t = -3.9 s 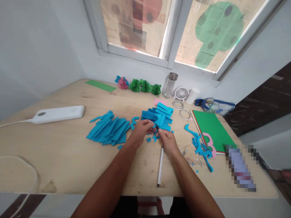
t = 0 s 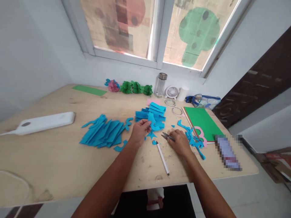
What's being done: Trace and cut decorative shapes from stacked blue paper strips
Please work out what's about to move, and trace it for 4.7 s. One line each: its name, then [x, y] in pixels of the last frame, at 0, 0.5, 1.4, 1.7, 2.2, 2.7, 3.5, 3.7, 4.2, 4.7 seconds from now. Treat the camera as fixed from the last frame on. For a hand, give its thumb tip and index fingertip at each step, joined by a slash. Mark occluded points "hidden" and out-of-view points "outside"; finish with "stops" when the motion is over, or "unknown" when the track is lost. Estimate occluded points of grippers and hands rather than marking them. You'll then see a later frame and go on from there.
small dark thread snips: [168, 137] [170, 130] [168, 123] [168, 121] [169, 121] [171, 122] [163, 124] [162, 126] [156, 129] [156, 129]
partly cut blue paper shape: [153, 123] [154, 126] [159, 125] [158, 125] [157, 125] [158, 123] [155, 119] stops
left hand: [153, 123]/[150, 123] [155, 125]/[151, 124] [159, 126]/[156, 124] [157, 127]/[154, 121] [156, 125]/[153, 122] [155, 124]/[155, 121] [158, 125]/[156, 125] [153, 123]/[151, 123] [152, 121]/[150, 123] [152, 121]/[149, 125]
right hand: [170, 140]/[170, 137] [169, 132]/[169, 134] [160, 123]/[163, 128] [163, 121]/[162, 124] [162, 123]/[162, 122] [166, 120]/[165, 125] [157, 125]/[157, 129] [160, 122]/[156, 131] [156, 124]/[153, 132] [155, 125]/[158, 137]

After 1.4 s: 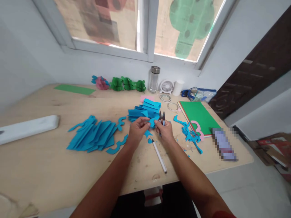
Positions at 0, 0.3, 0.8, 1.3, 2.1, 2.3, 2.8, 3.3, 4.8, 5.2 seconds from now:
small dark thread snips: [162, 119] [163, 118] [164, 117] [165, 118] [158, 121] [156, 123] [150, 127] stops
partly cut blue paper shape: [153, 123] [152, 122] [151, 122] [152, 121] [149, 117] stops
left hand: [152, 124]/[150, 121] [151, 124]/[148, 119] [150, 123]/[147, 119] [148, 122]/[149, 118] [151, 122]/[149, 123] [146, 121]/[144, 121] [145, 119]/[143, 121] [144, 119]/[141, 123] stops
right hand: [154, 120]/[157, 125] [157, 118]/[156, 121] [156, 120]/[156, 119] [160, 117]/[160, 121] [150, 122]/[151, 127] [154, 120]/[150, 128] [150, 122]/[147, 130] [148, 123]/[152, 135] [148, 123]/[146, 133] [148, 123]/[147, 134]

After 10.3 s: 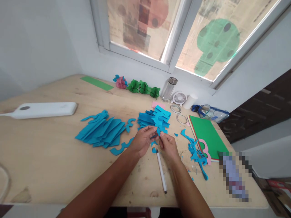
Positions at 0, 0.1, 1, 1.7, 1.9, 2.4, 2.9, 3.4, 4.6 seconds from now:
small dark thread snips: [160, 137] [160, 138] [161, 138] [160, 139] [160, 139] [161, 139] [161, 138] [169, 133] [173, 131]
partly cut blue paper shape: [160, 124] [160, 124] [159, 124] [157, 124] [157, 124] [158, 124] [159, 124] [160, 127] [127, 127]
left hand: [159, 129]/[156, 130] [158, 129]/[155, 130] [159, 129]/[156, 130] [159, 129]/[156, 131] [159, 129]/[156, 131] [160, 129]/[157, 131] [160, 130]/[157, 131] [161, 132]/[157, 132] [124, 124]/[124, 123]
right hand: [161, 132]/[162, 145] [161, 132]/[162, 146] [162, 132]/[162, 146] [160, 133]/[161, 144] [161, 133]/[160, 144] [161, 132]/[162, 145] [161, 133]/[162, 144] [165, 131]/[165, 138] [170, 130]/[168, 135]

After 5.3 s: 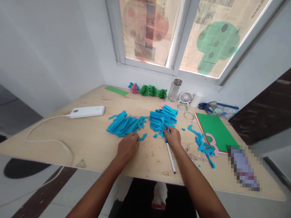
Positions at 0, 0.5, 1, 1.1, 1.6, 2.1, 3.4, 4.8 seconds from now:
small dark thread snips: [167, 130] [196, 134] [188, 145] [187, 147] [188, 149] [172, 136] [180, 124] [171, 130]
rectangular blue paper strip: hidden hidden hidden hidden [117, 123] [162, 132] [166, 120] [160, 117]
wavy blue paper cutout: [140, 139] [142, 138] [143, 126] [141, 127] stops
star-shaped blue paper scrap: [162, 134] [194, 136] [196, 140] [196, 140] [196, 140] hidden hidden hidden
left hand: [136, 141]/[138, 143] [138, 143]/[140, 145] [142, 134]/[146, 133] [137, 134]/[140, 132] [120, 130]/[121, 131] [152, 139]/[155, 136] [173, 123]/[169, 125] [168, 120]/[166, 123]
right hand: [165, 131]/[166, 134] [194, 136]/[194, 140] [188, 147]/[186, 147] [184, 148]/[183, 150] [183, 149]/[182, 153] [168, 136]/[165, 145] [174, 124]/[174, 127] [171, 123]/[167, 132]

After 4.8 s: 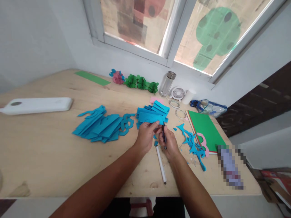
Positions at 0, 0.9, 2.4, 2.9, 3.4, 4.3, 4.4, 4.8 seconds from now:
right hand: [164, 125]/[159, 135] [164, 125]/[161, 138] [164, 126]/[162, 141] stops

